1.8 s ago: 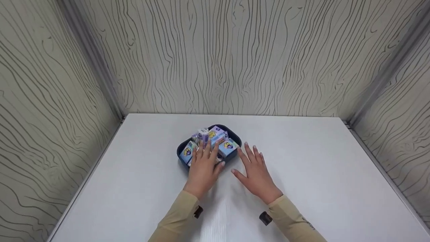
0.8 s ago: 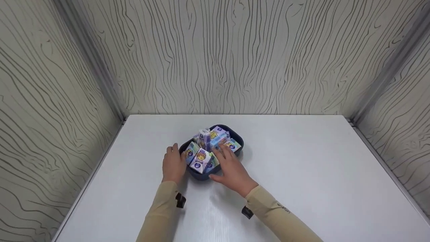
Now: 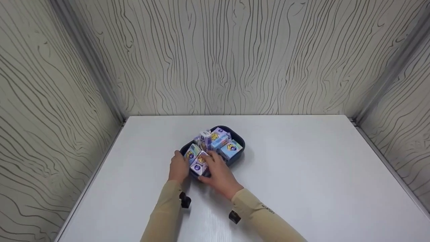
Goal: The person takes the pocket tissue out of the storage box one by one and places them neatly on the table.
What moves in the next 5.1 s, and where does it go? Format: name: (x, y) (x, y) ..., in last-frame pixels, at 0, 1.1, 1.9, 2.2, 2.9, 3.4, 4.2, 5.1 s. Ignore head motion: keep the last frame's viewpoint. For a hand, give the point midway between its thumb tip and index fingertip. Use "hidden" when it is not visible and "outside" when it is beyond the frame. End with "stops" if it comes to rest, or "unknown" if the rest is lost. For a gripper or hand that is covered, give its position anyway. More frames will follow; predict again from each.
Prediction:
purple tissue pack with cartoon girl: (200, 163) (232, 151) (256, 166) (257, 164) (254, 153) stops
right hand: (205, 171) (237, 159) (261, 172) (263, 171) (261, 160) (260, 158) (235, 155) (233, 157)

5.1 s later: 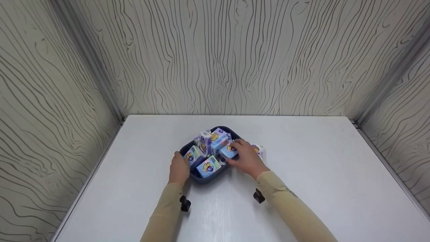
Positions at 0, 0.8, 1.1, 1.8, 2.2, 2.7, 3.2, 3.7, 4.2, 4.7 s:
blue tissue pack with yellow cartoon: (230, 150) (250, 146) (266, 151) (276, 160) (273, 157) (269, 155) stops
right hand: (233, 158) (254, 153) (268, 157) (279, 167) (277, 165) (272, 163) (271, 162) (255, 155) (228, 149) (219, 149)

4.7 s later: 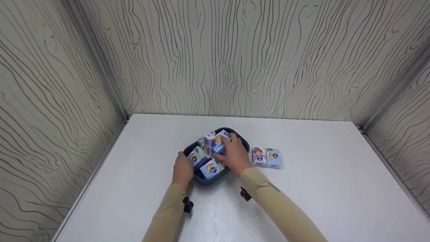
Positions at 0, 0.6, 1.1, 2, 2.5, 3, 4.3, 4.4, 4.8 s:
blue tissue pack with yellow cartoon: (220, 148) (226, 145) (240, 143) (289, 149) (297, 162) (304, 167) (287, 158) stops
right hand: (223, 151) (228, 150) (243, 146) (291, 153) (300, 165) (307, 171) (293, 165) (292, 164) (288, 164)

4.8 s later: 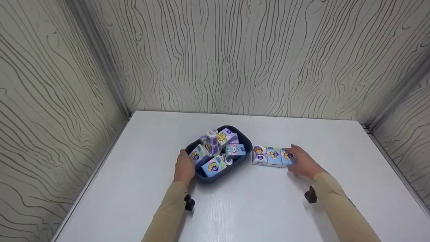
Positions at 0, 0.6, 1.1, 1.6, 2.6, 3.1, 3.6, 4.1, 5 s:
blue tissue pack with yellow cartoon: (214, 166) (214, 166) (212, 166) (210, 166) (216, 156) (249, 146) (279, 150) (303, 152) (304, 160)
right hand: (291, 163) (246, 156) (215, 169) (214, 172) (219, 159) (251, 151) (280, 154) (306, 157) (307, 163)

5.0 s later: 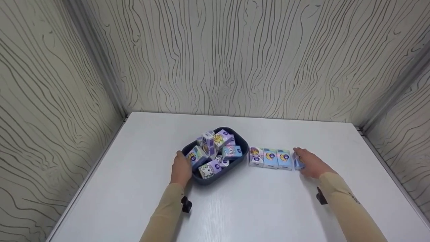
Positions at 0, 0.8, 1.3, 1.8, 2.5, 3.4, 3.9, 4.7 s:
purple tissue pack with cartoon girl: (209, 141) (209, 141) (209, 141) (209, 141) (209, 145) (219, 152) (224, 150) (276, 141)
right hand: (303, 165) (297, 162) (293, 162) (264, 152) (214, 151) (224, 158) (230, 155) (282, 148)

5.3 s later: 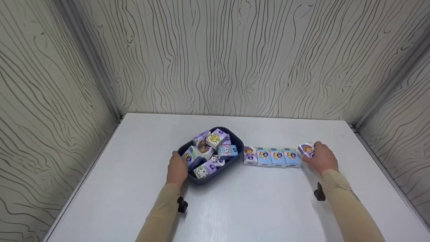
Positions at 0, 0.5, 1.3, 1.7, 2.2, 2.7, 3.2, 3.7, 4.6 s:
blue tissue pack with white cartoon: (228, 151) (228, 151) (228, 151) (228, 151) (228, 151) (223, 150) (222, 151) (221, 152) (245, 153)
right hand: (314, 157) (311, 160) (299, 157) (270, 148) (238, 151) (229, 158) (227, 158) (224, 162) (250, 160)

